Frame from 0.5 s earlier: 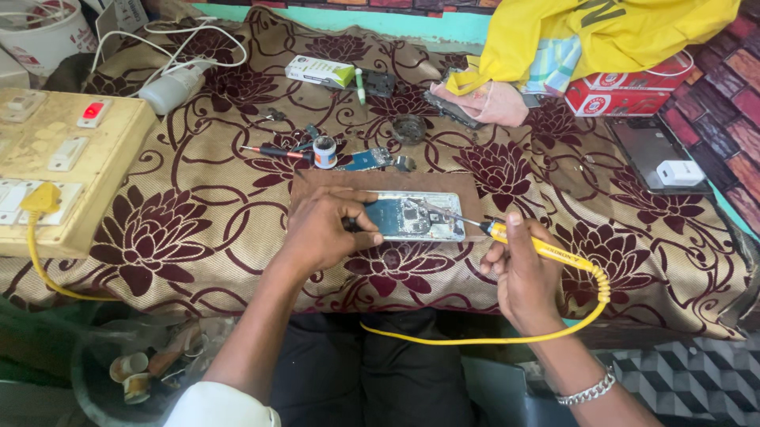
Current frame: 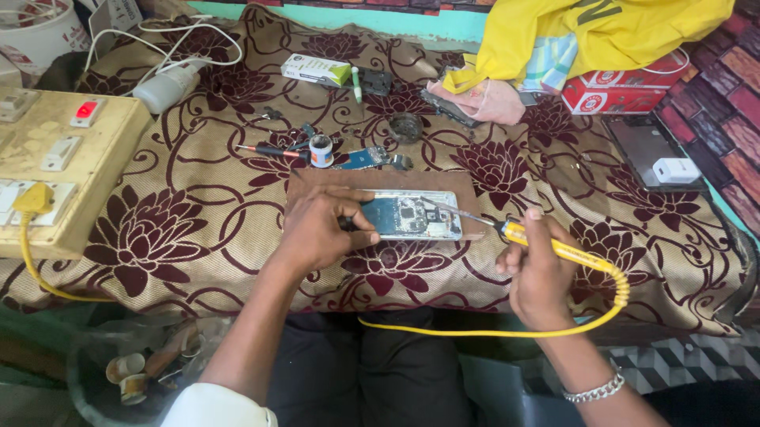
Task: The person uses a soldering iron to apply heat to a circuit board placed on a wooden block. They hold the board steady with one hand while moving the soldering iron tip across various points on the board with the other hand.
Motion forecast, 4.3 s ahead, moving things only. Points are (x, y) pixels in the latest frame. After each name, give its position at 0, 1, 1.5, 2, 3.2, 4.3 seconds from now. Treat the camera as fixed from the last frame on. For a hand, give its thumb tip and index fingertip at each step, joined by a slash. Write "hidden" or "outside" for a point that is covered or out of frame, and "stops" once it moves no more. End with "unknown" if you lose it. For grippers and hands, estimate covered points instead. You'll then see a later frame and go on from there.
yellow soldering iron: (514, 231) (505, 230) (501, 227) (505, 227) (495, 232) (501, 229)
right hand: (535, 212)/(523, 232) (521, 214)/(511, 229) (525, 213)/(503, 227) (528, 211)/(506, 226) (510, 215)/(505, 246) (527, 212)/(510, 228)

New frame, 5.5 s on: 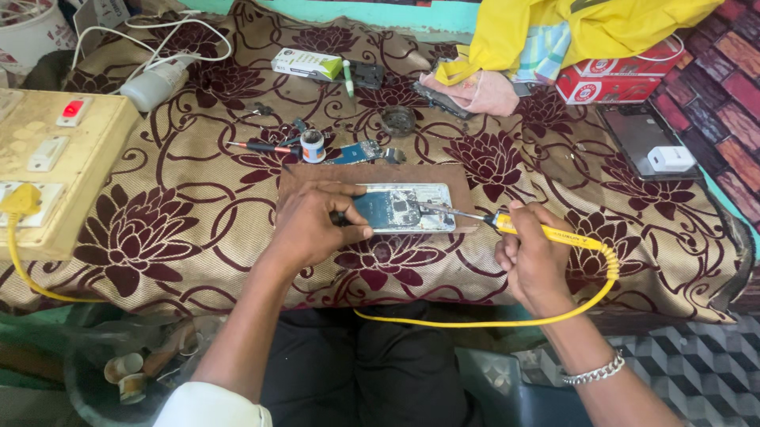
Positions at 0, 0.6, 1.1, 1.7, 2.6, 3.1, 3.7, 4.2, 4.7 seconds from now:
right hand: (515, 206)/(519, 229) (509, 203)/(516, 235) (508, 202)/(508, 225) (514, 203)/(500, 221) (514, 208)/(515, 231) (500, 210)/(503, 240) (526, 205)/(508, 225) (521, 204)/(498, 218) (531, 202)/(516, 222)

